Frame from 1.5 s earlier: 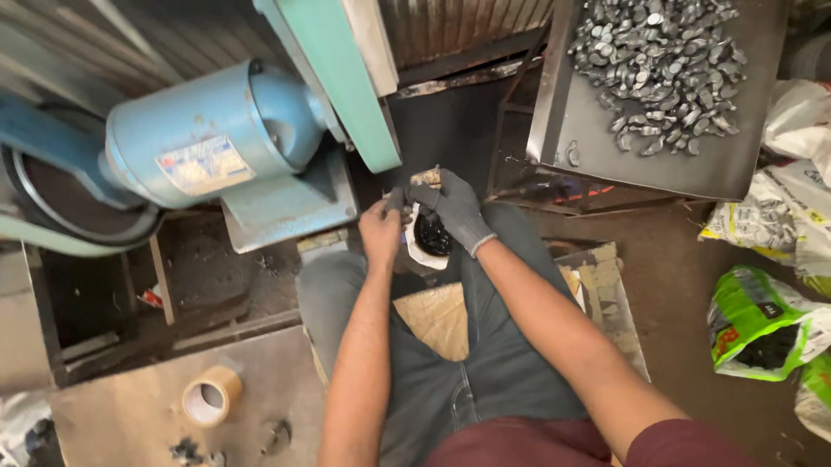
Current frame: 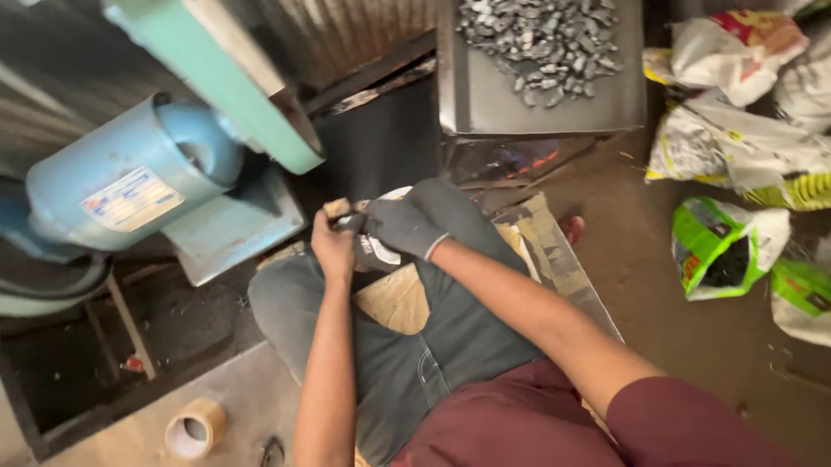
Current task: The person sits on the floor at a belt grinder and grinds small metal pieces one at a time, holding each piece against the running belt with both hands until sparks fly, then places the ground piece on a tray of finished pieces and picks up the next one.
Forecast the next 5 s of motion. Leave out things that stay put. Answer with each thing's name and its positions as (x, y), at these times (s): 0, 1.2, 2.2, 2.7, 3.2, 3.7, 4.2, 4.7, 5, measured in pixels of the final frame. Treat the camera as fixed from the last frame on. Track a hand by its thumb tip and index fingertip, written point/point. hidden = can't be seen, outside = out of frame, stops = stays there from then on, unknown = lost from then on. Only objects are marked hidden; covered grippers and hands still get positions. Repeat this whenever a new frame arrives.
small metal piece: (356, 210) (358, 197) (354, 203) (336, 185) (354, 191) hidden hidden hidden hidden
small metal piece: hidden hidden hidden hidden hidden hidden hidden (452, 117) (368, 206)
left hand: (348, 226)/(338, 204) (344, 215)/(344, 215) (342, 217)/(338, 204) (333, 198)/(333, 193) (342, 218)/(345, 203) (322, 212)/(337, 196) (401, 246)/(396, 226) (393, 225)/(391, 198) (368, 220)/(354, 201)
right hand: (365, 226)/(361, 214) (354, 207)/(347, 189) (358, 217)/(360, 207) (340, 189)/(347, 193) (355, 190)/(355, 180) (347, 167)/(344, 161) (505, 101)/(520, 88) (447, 130)/(454, 105) (377, 200)/(367, 192)

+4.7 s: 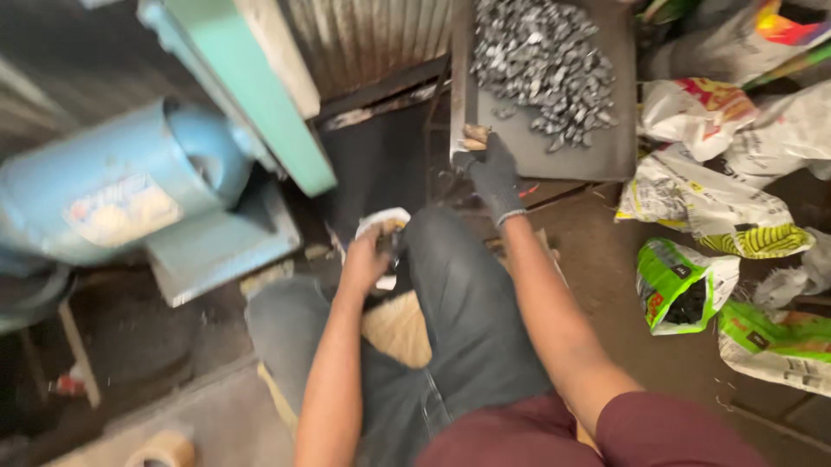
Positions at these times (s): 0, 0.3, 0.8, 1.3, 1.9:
small metal piece: (458, 150) (368, 231) (354, 237) (335, 215) (341, 211)
left hand: (390, 250)/(390, 223) (366, 245)/(354, 224) (358, 245)/(342, 225) (323, 236)/(331, 221) (334, 235)/(343, 216)
right hand: (452, 162)/(461, 139) (379, 226)/(369, 217) (362, 254)/(362, 243) (339, 222)/(347, 231) (348, 225)/(351, 226)

